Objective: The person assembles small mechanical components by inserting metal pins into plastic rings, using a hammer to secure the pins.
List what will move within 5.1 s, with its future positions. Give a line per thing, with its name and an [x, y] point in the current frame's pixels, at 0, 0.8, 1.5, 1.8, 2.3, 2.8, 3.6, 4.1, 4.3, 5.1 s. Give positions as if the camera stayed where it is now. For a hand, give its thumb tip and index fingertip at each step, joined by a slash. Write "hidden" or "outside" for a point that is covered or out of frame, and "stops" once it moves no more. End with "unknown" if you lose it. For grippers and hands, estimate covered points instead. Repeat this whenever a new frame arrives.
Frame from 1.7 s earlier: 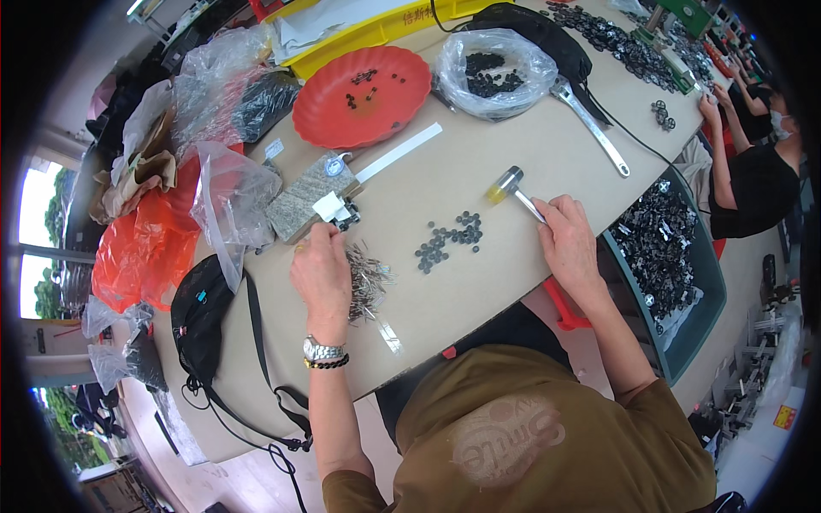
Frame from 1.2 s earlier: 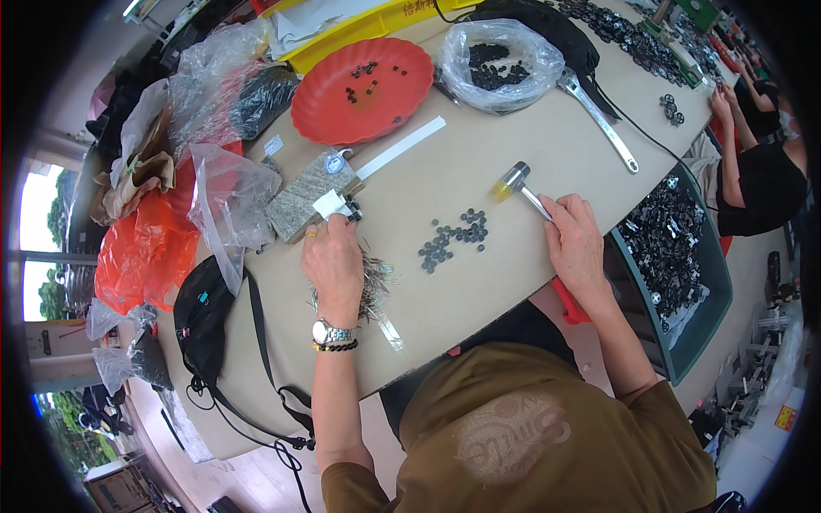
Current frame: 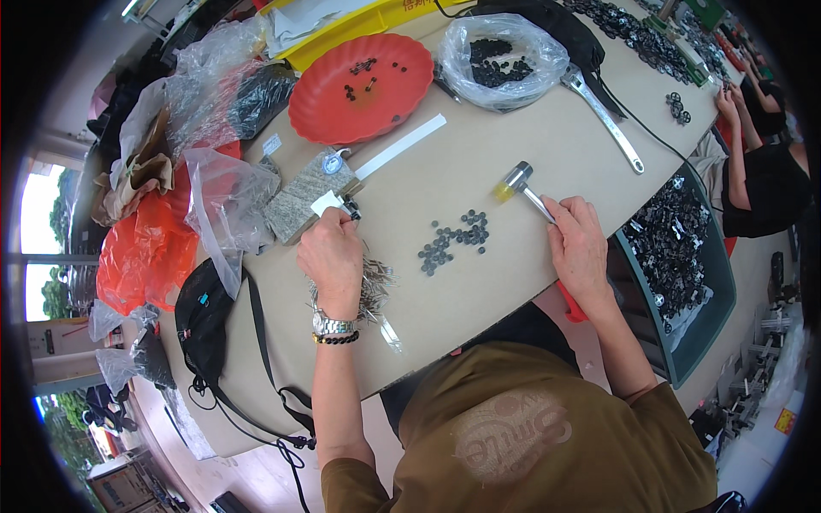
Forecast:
left hand: [347, 222]/[343, 222] [347, 228]/[345, 226] [336, 224]/[331, 226] [329, 118]/[317, 120] [342, 259]/[335, 244] [375, 291]/[370, 264] [383, 306]/[384, 301] [403, 307]/[400, 300] [388, 289]/[388, 284] [419, 286]/[416, 283]

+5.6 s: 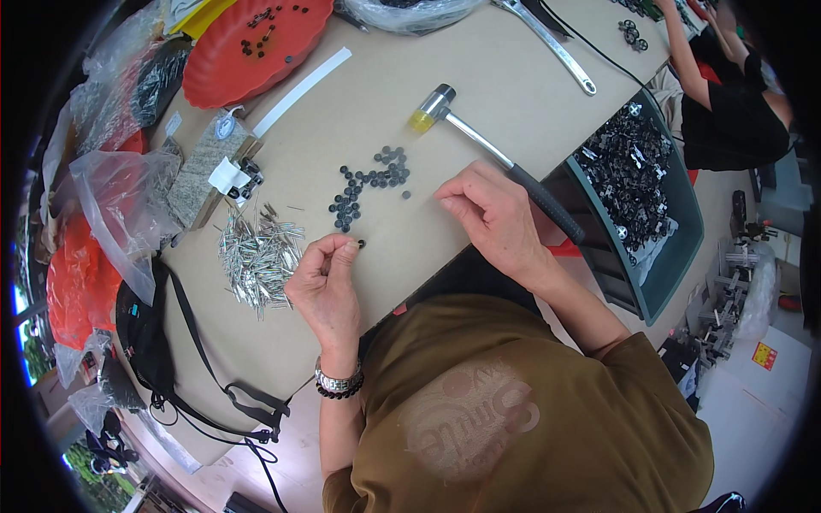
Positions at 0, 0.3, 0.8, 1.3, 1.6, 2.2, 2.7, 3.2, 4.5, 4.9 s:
mallet with yellow tip and black grip: [495, 153] [495, 153] [495, 153] [495, 153] [495, 153] [495, 153] [495, 153] [495, 153] [420, 235] [492, 157]
small black plastic ring: [405, 195] [405, 195] [407, 194] [361, 240] [360, 241] [358, 241] [360, 239] hidden hidden [354, 221]
left hand: [350, 242]/[346, 239] [349, 243]/[347, 240] [351, 247]/[356, 239] [359, 241]/[358, 238] [358, 247]/[357, 235] [358, 242]/[358, 233] [356, 242]/[359, 233] [359, 243]/[357, 233] [358, 240]/[353, 243] [352, 223]/[344, 221]
right hand: [449, 200]/[446, 195] [448, 201]/[445, 195] [416, 201]/[410, 187] [371, 240]/[372, 228] [369, 244]/[368, 234] [370, 243]/[374, 237] [367, 240]/[371, 231] [379, 241]/[374, 231] [456, 237]/[406, 220] [494, 170]/[480, 139]

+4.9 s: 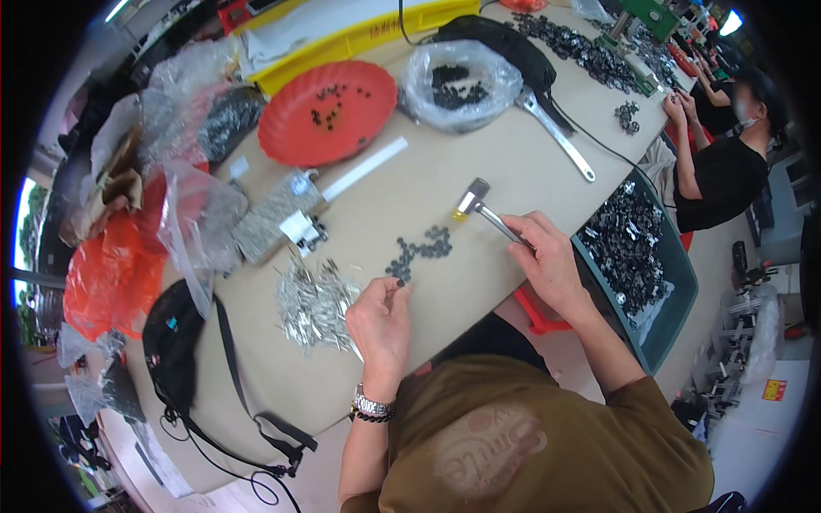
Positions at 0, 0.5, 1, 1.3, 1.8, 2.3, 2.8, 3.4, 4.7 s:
mallet with yellow tip and black grip: [513, 236] [500, 217] [511, 222] [517, 225] stops
thin metal pin: hidden hidden hidden hidden [390, 321] [426, 324] [368, 308] [377, 314] [409, 301]
left hand: [398, 284]/[391, 281] [323, 156]/[308, 154] [376, 318]/[363, 295] [366, 297]/[349, 278] [377, 314]/[366, 292] [420, 326]/[413, 313] [370, 308]/[370, 311] [377, 314]/[375, 314] [403, 304]/[403, 300]
right hand: [514, 246]/[504, 221] [503, 223]/[492, 200] [389, 149]/[371, 135] [390, 292]/[385, 274] [394, 312]/[408, 306] [431, 325]/[439, 320] [438, 285]/[423, 271] [444, 309]/[420, 282] [458, 293]/[438, 278]

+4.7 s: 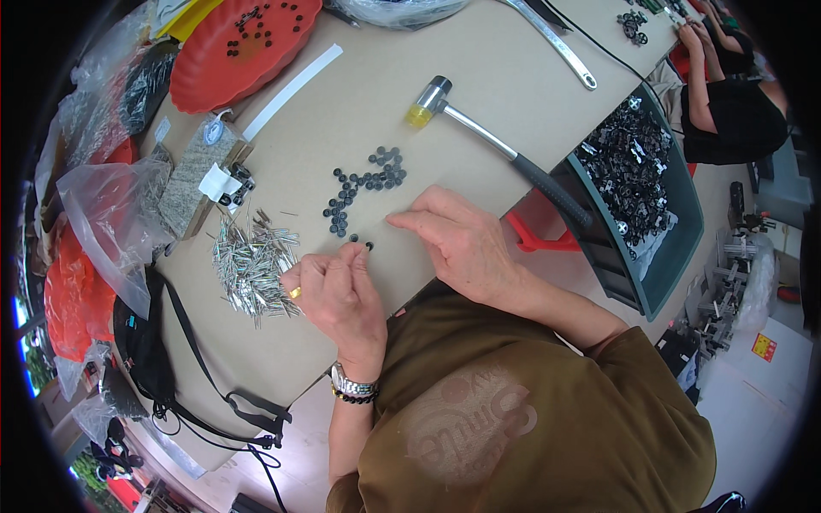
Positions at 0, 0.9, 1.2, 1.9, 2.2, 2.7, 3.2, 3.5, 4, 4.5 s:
mallet with yellow tip and black grip: [498, 144] [498, 144] [498, 144] [498, 144] [501, 139] [429, 235] [426, 227] [491, 170] [485, 138] [481, 145]
small black plastic ring: [354, 237] [359, 263] [362, 261] [364, 255] [354, 244] [350, 243] [346, 241] [344, 240] hidden hidden
thin metal pin: [364, 246] hidden hidden hidden hidden hidden hidden hidden [246, 49] hidden
left hand: [358, 251]/[356, 247] [356, 265]/[356, 254] [358, 263]/[359, 256] [357, 261]/[356, 253] [350, 251]/[346, 246] [350, 253]/[344, 246] [350, 251]/[344, 244] [340, 241]/[333, 239] [220, 108]/[196, 100] [288, 209]/[281, 208]
right hand: [424, 231]/[396, 216] [366, 261]/[368, 253] [370, 263]/[371, 256] [397, 230]/[387, 201] [501, 153]/[504, 128] [463, 237]/[414, 224] [461, 231]/[412, 217] [492, 181]/[478, 150] [485, 149]/[476, 122] [413, 198]/[396, 183]

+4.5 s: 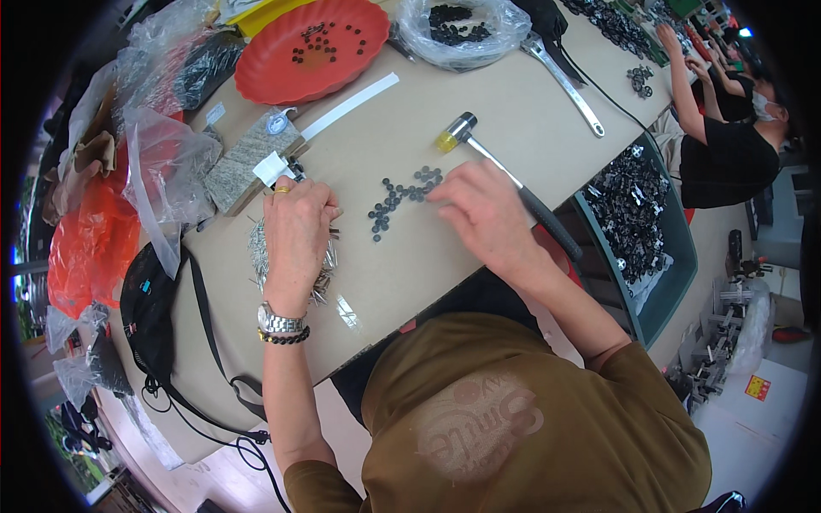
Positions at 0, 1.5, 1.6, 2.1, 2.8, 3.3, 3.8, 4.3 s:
small black plastic ring: hidden hidden hidden [383, 253] [383, 253] [383, 253] [399, 245] [400, 246]
thin metal pin: hidden hidden hidden hidden [330, 181] [383, 262] [393, 247] [393, 247]
left hand: [331, 207]/[325, 205] [341, 115]/[344, 110] [341, 116]/[343, 110] [355, 149]/[347, 148] [331, 187]/[335, 188] [377, 259]/[375, 256] [387, 249]/[384, 245] [387, 248]/[385, 245]
right hand: [447, 213]/[435, 197] [447, 212]/[423, 195] [438, 218]/[414, 197] [421, 271]/[396, 240] [434, 251]/[399, 223] [462, 236]/[431, 215] [498, 214]/[480, 195] [498, 214]/[481, 196]

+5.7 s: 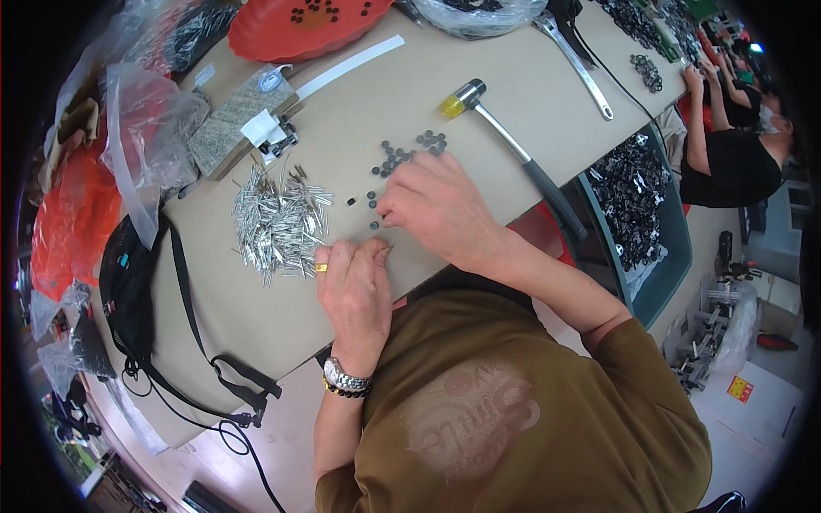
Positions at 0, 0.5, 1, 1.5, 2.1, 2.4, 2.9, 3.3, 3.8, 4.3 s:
mallet with yellow tip and black grip: [517, 147] [517, 147] [517, 147] [517, 148] [446, 228] [449, 217] [522, 154] [513, 142] stops
small black plastic ring: [384, 221] [379, 248] [375, 238] [371, 229] hidden hidden hidden hidden hidden hidden
left hand: [377, 252]/[378, 244] [376, 249]/[375, 245] [372, 253]/[374, 246] [367, 234]/[363, 230] [370, 234]/[364, 241] [365, 233]/[362, 240] [311, 45]/[288, 41] [311, 188]/[303, 180] [330, 229]/[324, 230] [305, 230]/[301, 232]
right hand: [392, 223]/[394, 216] [387, 248]/[393, 246] [394, 257]/[392, 246] [513, 152]/[509, 131] [468, 231]/[437, 215] [473, 219]/[442, 202] [515, 159]/[509, 139] [509, 148]/[505, 123] [361, 209]/[355, 198] [372, 247]/[372, 244]

